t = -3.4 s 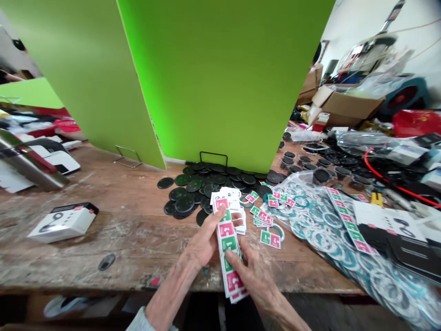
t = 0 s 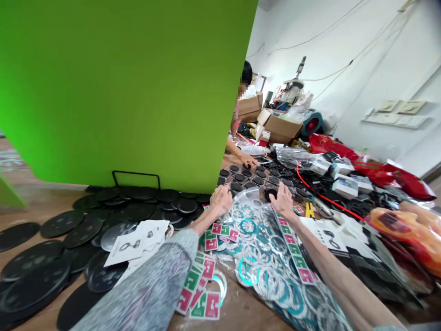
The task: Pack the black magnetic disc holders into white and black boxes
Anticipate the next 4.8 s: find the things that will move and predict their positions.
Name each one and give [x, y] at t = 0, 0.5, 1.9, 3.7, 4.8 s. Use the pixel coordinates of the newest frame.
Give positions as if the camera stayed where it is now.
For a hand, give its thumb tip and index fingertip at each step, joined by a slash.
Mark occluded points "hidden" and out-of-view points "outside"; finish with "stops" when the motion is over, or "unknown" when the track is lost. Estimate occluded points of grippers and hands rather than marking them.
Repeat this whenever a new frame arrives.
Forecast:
black disc in clear tray: hidden hidden hidden [203, 195] [73, 225]
black disc in clear tray: hidden hidden hidden [238, 189] [145, 213]
left hand: [234, 194]/[231, 191] [246, 196]/[235, 187] [102, 255]/[120, 225] [207, 213]/[203, 189] [236, 184]/[232, 179]
right hand: [272, 194]/[279, 183] [265, 189]/[268, 190] [182, 230]/[182, 229] [233, 196]/[236, 183] [242, 190]/[248, 184]

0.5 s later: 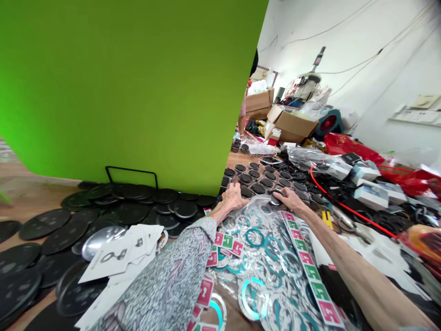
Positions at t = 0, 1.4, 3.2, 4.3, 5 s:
black disc in clear tray: hidden hidden [200, 200] [48, 229] [48, 229]
black disc in clear tray: hidden hidden [244, 192] [135, 217] [135, 217]
black disc in clear tray: hidden hidden hidden [252, 188] [277, 186]
left hand: [253, 201]/[241, 189] [66, 276]/[96, 234] [204, 225]/[201, 193] [242, 186]/[237, 180] [254, 197]/[252, 179]
right hand: [275, 193]/[279, 194] [173, 244]/[174, 241] [239, 201]/[243, 186] [249, 193]/[255, 186] [270, 189]/[279, 179]

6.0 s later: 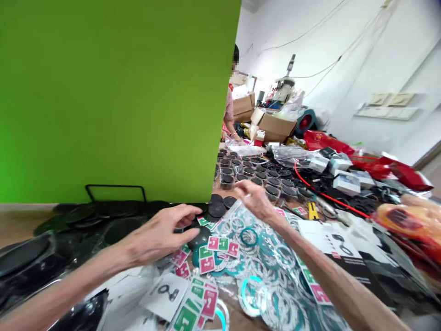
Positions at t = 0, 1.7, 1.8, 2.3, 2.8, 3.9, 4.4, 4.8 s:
black disc in clear tray: hidden [201, 261] outside [104, 321] outside stops
left hand: [198, 229]/[202, 214] outside/[21, 247] outside outside unknown
right hand: [238, 191]/[234, 189] [193, 297]/[195, 258] outside/[123, 328] outside/[104, 314] outside/[203, 314] outside unknown

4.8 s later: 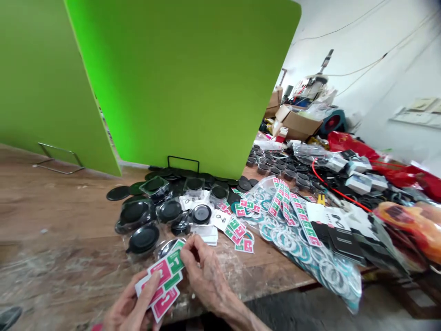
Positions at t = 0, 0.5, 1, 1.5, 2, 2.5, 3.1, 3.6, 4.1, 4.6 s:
pink and green sticker card: [176, 253] [174, 258] [173, 263] stops
pink and green sticker card: hidden hidden hidden [162, 219] [136, 218] [133, 214] stops
pink and green sticker card: hidden hidden hidden hidden hidden hidden [110, 251] [152, 193] [154, 188] [154, 188]
pink and green sticker card: hidden hidden hidden hidden hidden hidden [102, 276] [113, 231] [190, 180] [195, 182]
right hand: [184, 253]/[183, 262] [212, 208]/[213, 212] [168, 215]/[169, 222] [168, 207]/[170, 214] [139, 209]/[141, 215] [121, 234]/[130, 240] [117, 236]/[120, 238] [144, 188]/[146, 191] [191, 175]/[192, 178] [243, 231]/[242, 232]

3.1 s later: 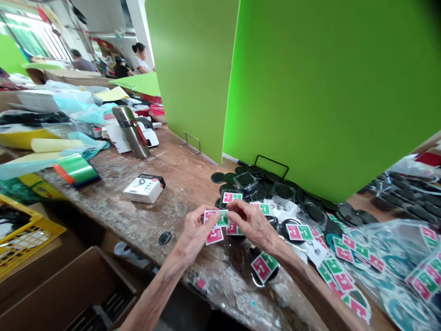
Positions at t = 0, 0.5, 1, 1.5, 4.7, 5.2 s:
pink and green sticker card: [216, 218] [245, 181] [247, 177] stops
pink and green sticker card: [214, 235] [223, 203] [283, 180] [288, 183] stops
clear bag of teal rings: [403, 276] [403, 276] [403, 276] [403, 276] outside outside
left hand: [223, 214]/[220, 214] [232, 190]/[227, 191] [224, 196]/[218, 195] [206, 230]/[203, 226] unknown
right hand: [232, 212]/[231, 214] [248, 176]/[248, 180] [289, 176]/[290, 180] [358, 278]/[353, 277] [418, 266]/[407, 262] [368, 261]/[362, 254]

